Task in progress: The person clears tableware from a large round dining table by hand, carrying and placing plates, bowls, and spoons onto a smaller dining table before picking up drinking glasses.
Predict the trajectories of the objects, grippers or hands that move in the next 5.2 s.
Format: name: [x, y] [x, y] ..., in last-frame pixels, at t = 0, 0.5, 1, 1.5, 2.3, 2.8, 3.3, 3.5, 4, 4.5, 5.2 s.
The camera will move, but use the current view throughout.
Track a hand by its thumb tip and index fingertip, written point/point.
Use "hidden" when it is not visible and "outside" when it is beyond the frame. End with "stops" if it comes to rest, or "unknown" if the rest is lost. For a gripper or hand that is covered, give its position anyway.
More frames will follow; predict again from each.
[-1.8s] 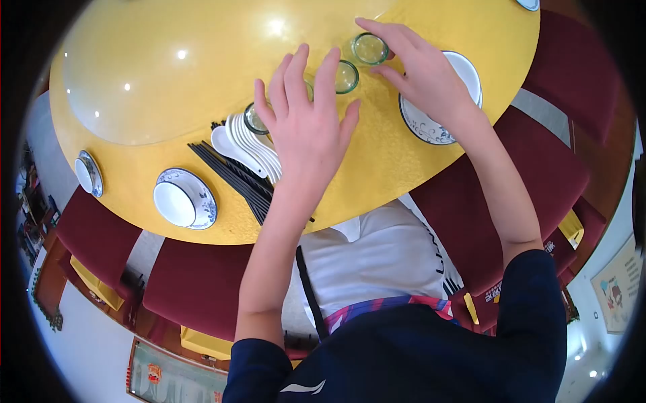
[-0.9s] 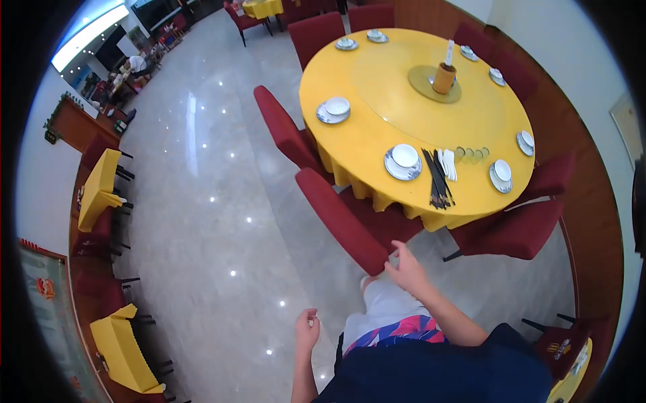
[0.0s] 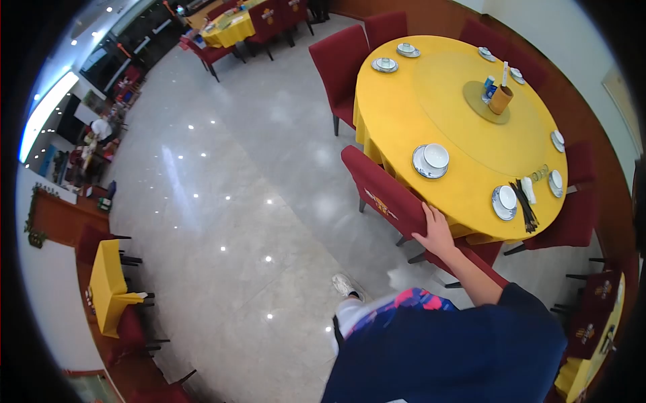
green-tinted drinking glass: [386, 62] [386, 62] [386, 62] [386, 62] [357, 4] outside outside outside outside outside outside
green-tinted drinking glass: [407, 46] [407, 46] [407, 46] [407, 46] [407, 46] [407, 46] [407, 46] [407, 46] [413, 43] outside outside
left hand: [339, 349]/[342, 349] [225, 182]/[227, 182] [237, 180]/[238, 177] [242, 82]/[244, 85] [327, 10]/[331, 13] outside outside outside outside outside outside
right hand: [418, 233]/[428, 203] [349, 160]/[357, 142] [328, 84]/[329, 84] [371, 60]/[382, 59] [353, 3]/[361, 4] outside outside outside [413, 41]/[419, 44] outside outside

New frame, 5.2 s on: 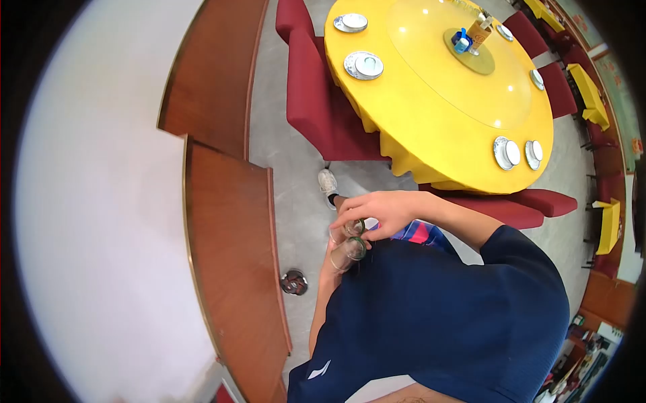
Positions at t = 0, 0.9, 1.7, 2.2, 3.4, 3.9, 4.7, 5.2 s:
green-tinted drinking glass: [347, 254] [211, 99] [205, 31] [227, 9] outside outside outside outside
green-tinted drinking glass: [346, 229] [213, 88] [199, 28] [229, 4] outside outside outside outside
green-tinted drinking glass: [367, 64] [345, 34] [215, 14] [241, 7] outside outside outside outside
clear colourless drinking glass: [353, 20] [353, 20] [353, 20] [357, 13] outside outside outside outside
left hand: [359, 240]/[356, 217] [211, 89]/[227, 88] [208, 24]/[214, 27] [237, 9]/[237, 8] outside outside outside outside
right hand: [366, 238]/[336, 227] [340, 38]/[342, 32] [214, 7]/[207, 6] [346, 4]/outside outside outside outside outside

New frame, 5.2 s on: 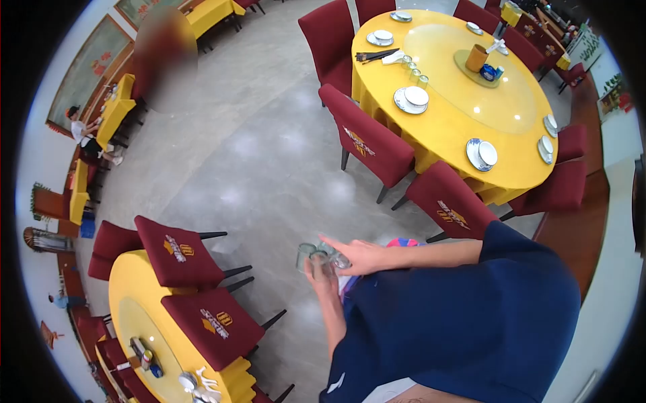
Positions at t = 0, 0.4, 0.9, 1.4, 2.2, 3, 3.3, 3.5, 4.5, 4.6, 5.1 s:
green-tinted drinking glass: [320, 268] [254, 173] [244, 85] [275, 48] [312, 29] [363, 54] [372, 56] [378, 61] [380, 63] [381, 64] [376, 59]
green-tinted drinking glass: [305, 256] [247, 160] [247, 76] [282, 43] [318, 26] [371, 59] [381, 60] [390, 64] [406, 68] stops
green-tinted drinking glass: [324, 250] [265, 161] [258, 81] [284, 49] [321, 34] [367, 56] [371, 57] [374, 59] [387, 66] [387, 67] [407, 76]
clear colourless drinking glass: [340, 259] [272, 155] [279, 55] [350, 59] [397, 59] stops
left hand: [315, 256]/[312, 254] [252, 161]/[253, 162] [246, 80]/[251, 81] [280, 44]/[281, 47] [318, 28]/[316, 30] [365, 58]/[367, 58] [376, 59]/[378, 60] [380, 63]/[386, 67] [384, 66]/[383, 67] [385, 67]/[383, 67] [379, 62]/[380, 64]
right hand: [341, 272]/[323, 233] [274, 169]/[279, 140] [270, 63]/[279, 57] [356, 60]/[363, 68] [391, 64]/[401, 67] [396, 68]/[404, 70] [386, 60]/[391, 65] [388, 65]/[395, 70] [387, 64]/[390, 69] [385, 64]/[389, 71] [401, 75]/[410, 80]

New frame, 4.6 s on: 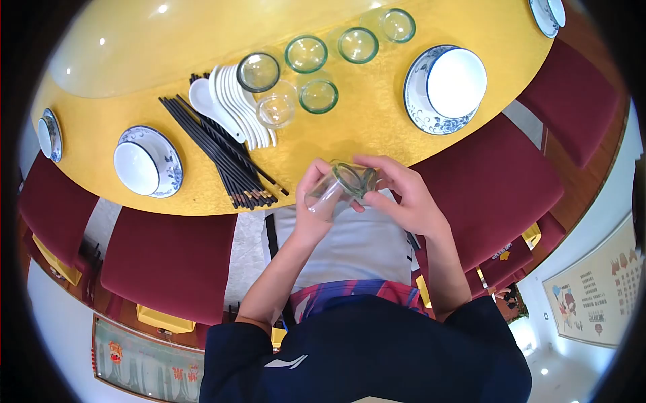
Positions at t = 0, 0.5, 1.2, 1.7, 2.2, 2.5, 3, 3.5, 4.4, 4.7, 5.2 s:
green-tinted drinking glass: [331, 191] [305, 202] [344, 182] [425, 117] [402, 70] stops
green-tinted drinking glass: [361, 181] [381, 104] [362, 87] stops
left hand: [345, 180]/[337, 179] [314, 193]/[314, 182] [348, 179]/[350, 165] [367, 166]/[365, 140] [363, 171]/[366, 146] [364, 170]/[369, 151] [363, 201]/[358, 199] [225, 320]/[231, 315] [179, 308]/[197, 300] [139, 217]/[156, 204] [113, 216]/[122, 206]
right hand: [363, 197]/[361, 165] [379, 126]/[399, 94] [370, 186]/[376, 146] [431, 140]/[454, 106] [405, 90]/[418, 57] [412, 101]/[429, 64] [399, 169]/[406, 166] [218, 320]/[233, 296] [374, 275]/[371, 260] [519, 95]/[513, 95] [538, 15]/[534, 12]

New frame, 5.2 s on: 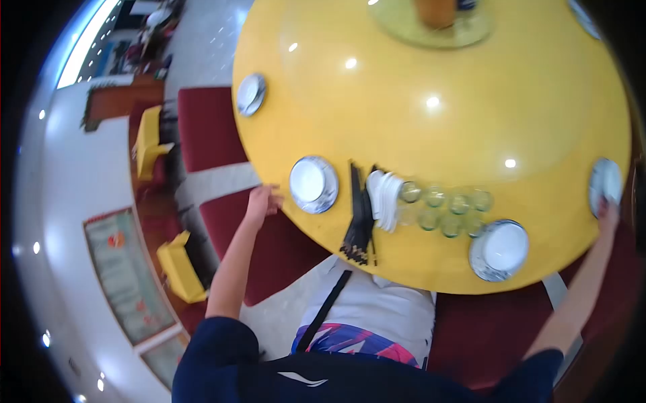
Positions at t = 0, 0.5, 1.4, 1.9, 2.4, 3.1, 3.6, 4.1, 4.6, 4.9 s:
white bowl with blue pattern: [249, 93] [252, 90] [360, 264] [441, 262] [447, 248] [448, 259] stops
white bowl with blue pattern: [610, 183] [601, 200] [564, 248] [471, 284] [451, 268] [447, 256] [451, 260] stops
white bowl with blue pattern: [308, 181] [308, 181] [308, 181] [308, 181] [308, 181] [308, 181] [310, 179] [436, 269] [451, 260] [449, 259]
white bowl with blue pattern: [505, 247] [505, 247] [505, 247] [505, 247] [505, 247] [505, 247] [506, 245] [506, 244] [505, 243] [479, 274]
left hand: [270, 185]/[278, 187] [243, 95]/[257, 106] [348, 244]/[343, 246] [427, 261]/[419, 265] [434, 250]/[427, 254] [290, 189]/[302, 201] [295, 181]/[296, 196] [420, 261]/[408, 268] [436, 255]/[423, 260] [433, 253]/[420, 260]
right hand: [610, 196]/[608, 193] [611, 198]/[609, 205] [572, 258]/[562, 260] [488, 287]/[484, 281] [468, 273]/[463, 271] [461, 266]/[464, 282] [512, 259]/[501, 272] [511, 258]/[501, 268] [512, 260]/[501, 271] [488, 289]/[478, 297]

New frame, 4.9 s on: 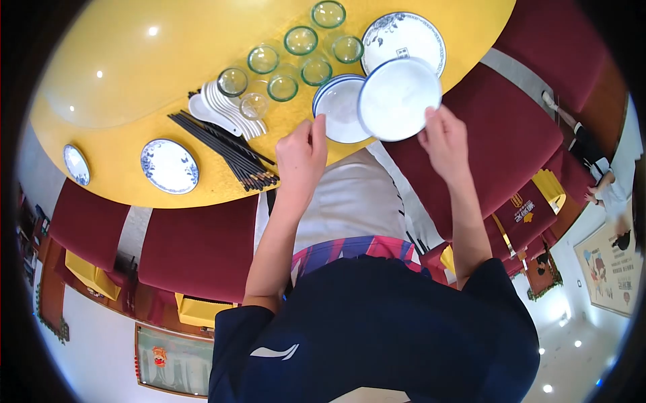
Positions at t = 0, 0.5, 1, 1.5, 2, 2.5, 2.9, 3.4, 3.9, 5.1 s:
white bowl with blue pattern: [344, 110] [359, 129] [359, 129] [359, 129] hidden hidden hidden hidden hidden hidden
white bowl with blue pattern: [399, 99] [354, 118] [363, 121] [363, 121] [363, 121] [363, 121] [363, 121] [363, 121] [363, 121] hidden
left hand: [321, 119]/[315, 136] [243, 245]/[259, 254] [248, 328]/[261, 325] [189, 313]/[196, 312] [185, 286]/[186, 286] [105, 247]/[106, 244] [37, 212]/[39, 209] [36, 184]/[38, 184] unknown
right hand: [427, 109]/[421, 125] [386, 121]/[386, 134] [334, 201]/[344, 193] [182, 280]/[194, 279] [128, 400]/outside unknown

